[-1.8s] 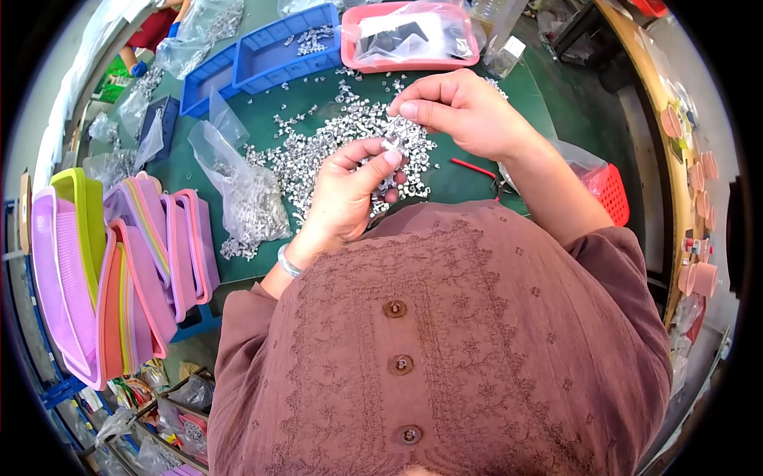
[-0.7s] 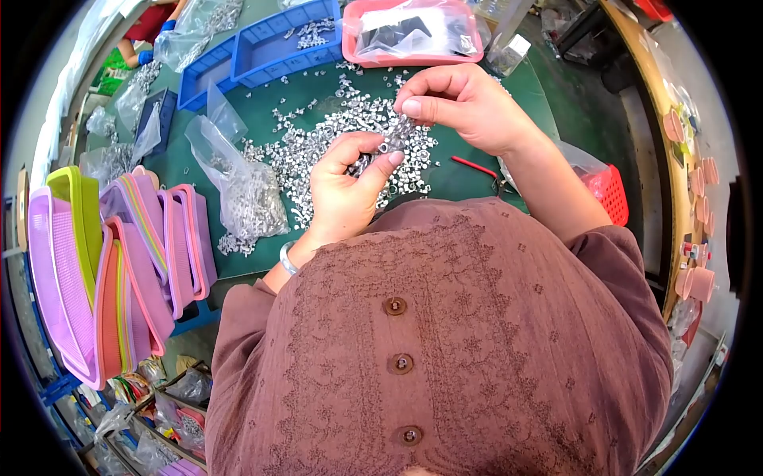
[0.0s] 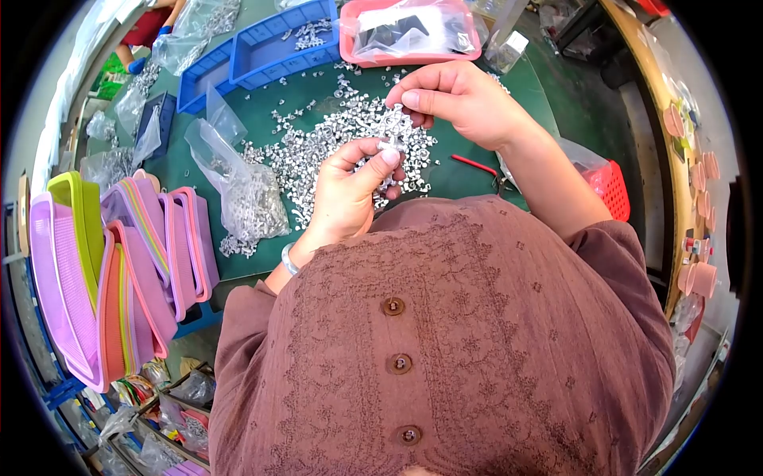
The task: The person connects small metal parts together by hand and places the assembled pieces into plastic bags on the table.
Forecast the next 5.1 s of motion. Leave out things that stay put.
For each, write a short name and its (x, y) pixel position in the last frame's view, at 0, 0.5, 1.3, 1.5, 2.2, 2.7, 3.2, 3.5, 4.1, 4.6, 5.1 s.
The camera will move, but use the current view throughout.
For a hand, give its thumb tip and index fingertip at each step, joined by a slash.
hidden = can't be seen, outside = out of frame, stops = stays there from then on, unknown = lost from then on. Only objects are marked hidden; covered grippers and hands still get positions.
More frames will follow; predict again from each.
handful of silver metal parts: (384, 187) (384, 188) (386, 187) (387, 186) (390, 185) (394, 180) (395, 186) (393, 186) (391, 186) (389, 186) (377, 167)
silver perforated metal piece: (395, 129) (395, 128) (395, 130) (396, 129) (400, 128) (414, 123) (413, 129) (411, 127) (406, 127) (406, 129) (435, 111)
right hand: (405, 98)/(390, 104) (404, 99)/(390, 105) (403, 103)/(392, 106) (405, 103)/(394, 105) (406, 101)/(399, 107) (406, 94)/(406, 101) (409, 97)/(412, 109) (409, 93)/(407, 107) (406, 92)/(406, 106) (407, 93)/(406, 109) (415, 84)/(408, 84)

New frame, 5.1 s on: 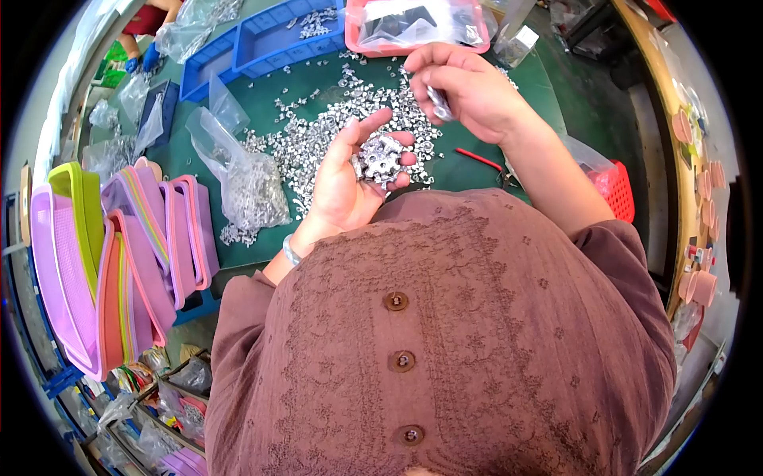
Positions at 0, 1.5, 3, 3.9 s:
handful of silver metal parts: (378, 159) (353, 154) (376, 180) (360, 199)
silver perforated metal piece: (439, 104) (406, 117) hidden hidden
left hand: (351, 119)/(392, 114) (348, 129)/(354, 119) (369, 172)/(373, 160) (357, 196)/(359, 174)
right hand: (419, 76)/(411, 75) (377, 98)/(378, 97) (421, 239)/(423, 234) (511, 209)/(504, 203)

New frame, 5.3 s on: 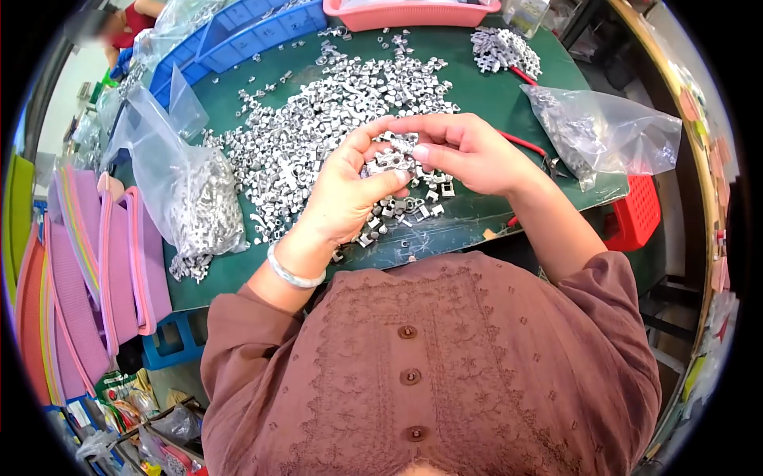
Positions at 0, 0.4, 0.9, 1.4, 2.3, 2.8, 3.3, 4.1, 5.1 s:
handful of silver metal parts: (389, 161) (395, 166) (389, 159) (391, 161) (406, 206) stops
left hand: (405, 174)/(395, 125) (389, 147)/(404, 135) (375, 135)/(389, 129) (365, 136)/(387, 130) (417, 178)/(414, 174) (417, 177)/(416, 174) (415, 178)/(413, 177) (414, 184)/(412, 178) (408, 177)/(418, 175)
right hand: (422, 158)/(396, 133) (417, 154)/(403, 137) (413, 149)/(414, 149) (419, 140)/(413, 140) (426, 134)/(421, 140) (426, 138)/(420, 141) (424, 136)/(413, 139) (427, 141)/(414, 141) (423, 133)/(425, 142)

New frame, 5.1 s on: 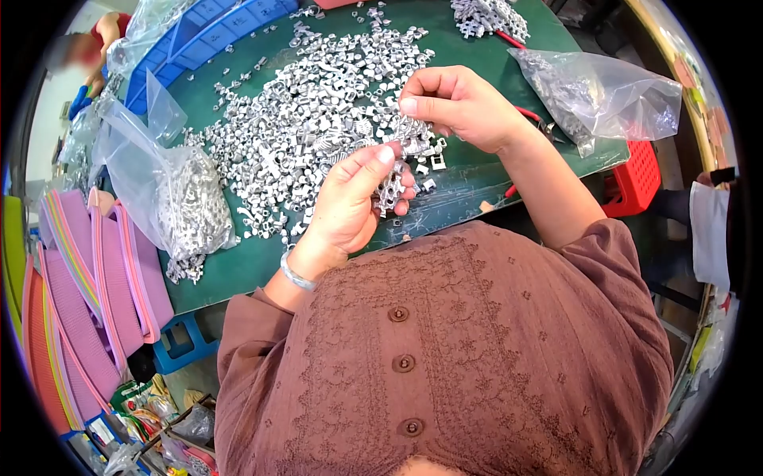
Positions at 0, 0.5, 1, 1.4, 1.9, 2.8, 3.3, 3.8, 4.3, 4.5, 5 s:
handful of silver metal parts: (389, 190) (390, 193) (390, 192) (391, 191) (392, 190) (389, 168) (369, 176) (369, 169) (382, 179) (385, 180) (390, 187)
silver perforated metal piece: (411, 133) (412, 134) (413, 131) (415, 131) (413, 130) (441, 127) (442, 136) (443, 144) (446, 132) stops
right hand: (404, 105)/(406, 114) (404, 103)/(417, 115) (408, 96)/(413, 113) (410, 94)/(418, 114) (412, 92)/(412, 111) (426, 104)/(418, 112) (411, 119)/(416, 115) (414, 106)/(408, 108) (404, 108)/(397, 112) stops

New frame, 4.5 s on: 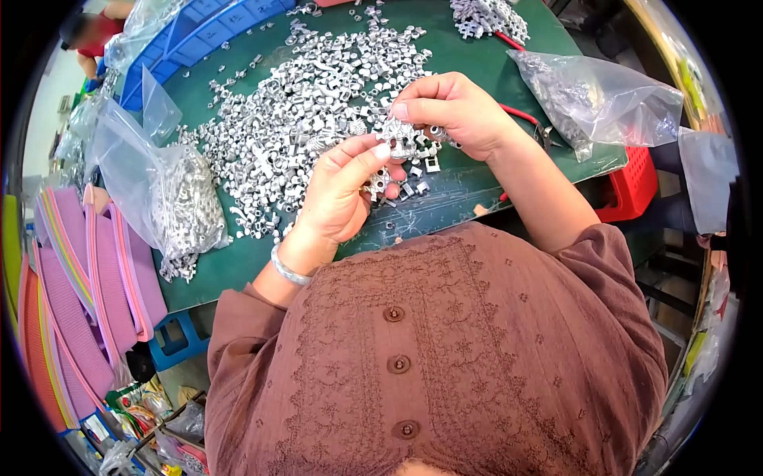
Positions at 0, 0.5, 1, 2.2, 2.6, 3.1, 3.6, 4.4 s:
handful of silver metal parts: (377, 183) (383, 190) (383, 191) hidden hidden hidden hidden (316, 208)
silver perforated metal piece: (439, 134) (443, 135) (447, 136) (445, 147) (442, 148) (441, 144) (438, 141) (153, 73)
left hand: (383, 148)/(391, 143) (388, 154)/(399, 150) (386, 152)/(397, 147) (396, 164)/(376, 146) (397, 164)/(378, 151) (399, 163)/(382, 150) (403, 163)/(380, 153) (306, 190)/(306, 168)
right hand: (399, 111)/(396, 114) (401, 106)/(403, 117) (407, 110)/(398, 115) (404, 119)/(389, 121) (400, 119)/(386, 121) (402, 114)/(389, 122) (400, 104)/(388, 121) (132, 71)/(141, 64)

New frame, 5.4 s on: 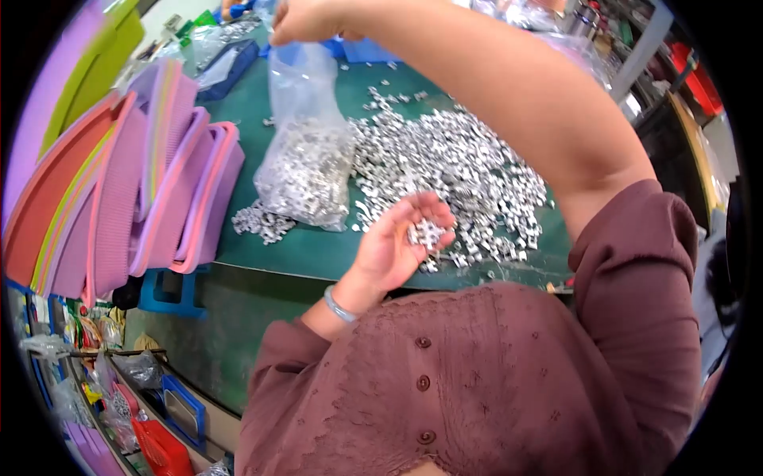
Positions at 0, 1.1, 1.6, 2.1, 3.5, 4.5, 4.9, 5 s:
clear plastic bag of metal parts: (305, 155) (351, 156) stops
left hand: (406, 201)/(435, 198) (528, 203)/(532, 192) (531, 211)/(534, 206) (531, 215)/(533, 208) (527, 213)/(532, 209) (524, 206)/(534, 211) stops
right hand: (292, 66)/(302, 56) (557, 190)/(551, 196) (559, 191)/(550, 194) (559, 195)/(549, 194) (557, 198)/(548, 195) (551, 193)/(548, 198) stops

